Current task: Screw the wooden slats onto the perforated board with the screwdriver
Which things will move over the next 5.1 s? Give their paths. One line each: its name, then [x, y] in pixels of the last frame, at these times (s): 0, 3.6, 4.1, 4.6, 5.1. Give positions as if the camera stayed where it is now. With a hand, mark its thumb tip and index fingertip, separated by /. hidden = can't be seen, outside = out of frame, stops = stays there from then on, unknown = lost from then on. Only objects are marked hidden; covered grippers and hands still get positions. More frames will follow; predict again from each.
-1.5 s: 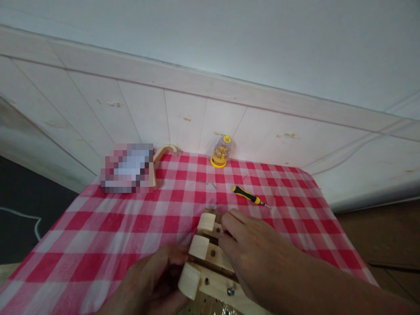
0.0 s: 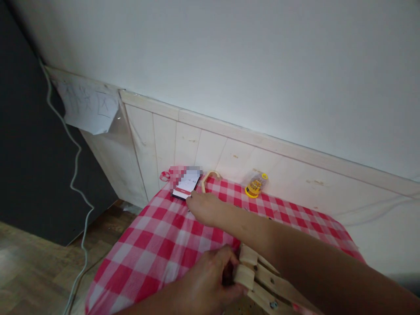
right hand: [197, 207]/[192, 207] [277, 276]/[273, 288] [304, 265]/[300, 274] [276, 286]/[273, 296] [262, 294]/[266, 314]

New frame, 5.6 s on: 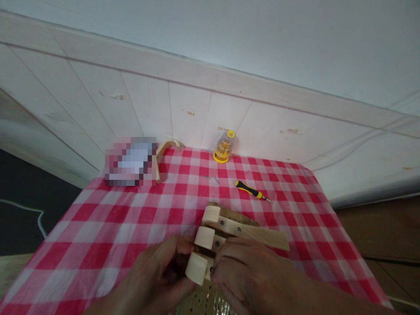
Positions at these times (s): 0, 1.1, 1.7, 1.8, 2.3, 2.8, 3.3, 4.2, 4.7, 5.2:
yellow and black screwdriver: [252, 191] [252, 191] [252, 191] [252, 191] [252, 191] [252, 191] [252, 191] [251, 189] [287, 268] outside
left hand: [199, 275]/[198, 259] [198, 276]/[198, 259] [198, 275]/[197, 257] [198, 275]/[196, 257] [196, 275]/[195, 258] [197, 275]/[197, 259] [195, 274]/[195, 257] [199, 271]/[195, 256] [191, 304]/[190, 310] outside/[221, 311]
right hand: [229, 284]/[218, 310] [224, 281]/[204, 290] [225, 287]/[205, 294] [227, 289]/[204, 293] [213, 275]/[201, 283] [216, 279]/[203, 291] [255, 245]/[252, 264] [254, 194]/[250, 187] [277, 266]/[276, 258] [243, 314]/[284, 313]

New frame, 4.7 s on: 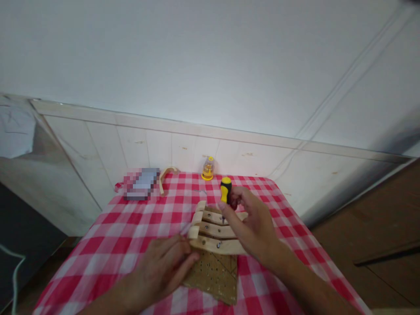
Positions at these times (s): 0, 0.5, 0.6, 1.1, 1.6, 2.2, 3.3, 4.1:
yellow and black screwdriver: [225, 195] [214, 215] [214, 216] [212, 217] [210, 219] stops
left hand: [191, 252]/[191, 252] [199, 262]/[208, 249] [200, 261]/[208, 248] [201, 261]/[209, 246] [202, 261]/[208, 245] [201, 260]/[209, 243] stops
right hand: [224, 199]/[225, 199] [214, 223]/[219, 197] [214, 224]/[219, 198] [212, 226]/[212, 198] [210, 226]/[209, 201] [210, 225]/[205, 201] [210, 218]/[209, 207] [215, 220]/[206, 207]

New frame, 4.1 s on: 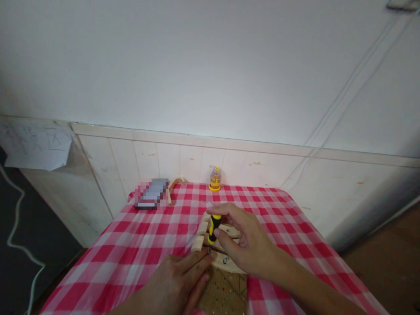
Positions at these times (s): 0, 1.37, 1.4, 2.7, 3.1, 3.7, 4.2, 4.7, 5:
left hand: [205, 273]/[217, 258] [205, 273]/[217, 258] [206, 273]/[217, 258] [205, 276]/[215, 266] stops
right hand: [219, 228]/[209, 214] [218, 233]/[209, 216] [218, 233]/[210, 216] [215, 236]/[206, 218] [215, 235]/[208, 218] [214, 234]/[207, 218] [218, 232]/[212, 223] [213, 233]/[207, 222] [219, 235]/[206, 222]

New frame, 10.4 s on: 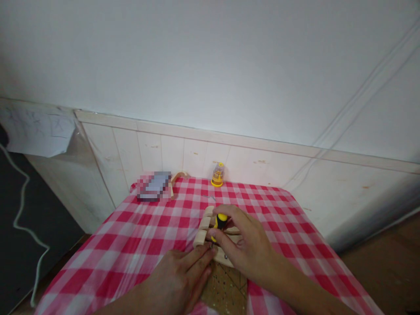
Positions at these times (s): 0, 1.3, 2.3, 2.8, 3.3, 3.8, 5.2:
right hand: [215, 229]/[212, 217] [219, 227]/[211, 210] [216, 229]/[208, 220] [224, 234]/[208, 218] [223, 230]/[208, 215] [221, 230]/[211, 215] [218, 231]/[212, 220]

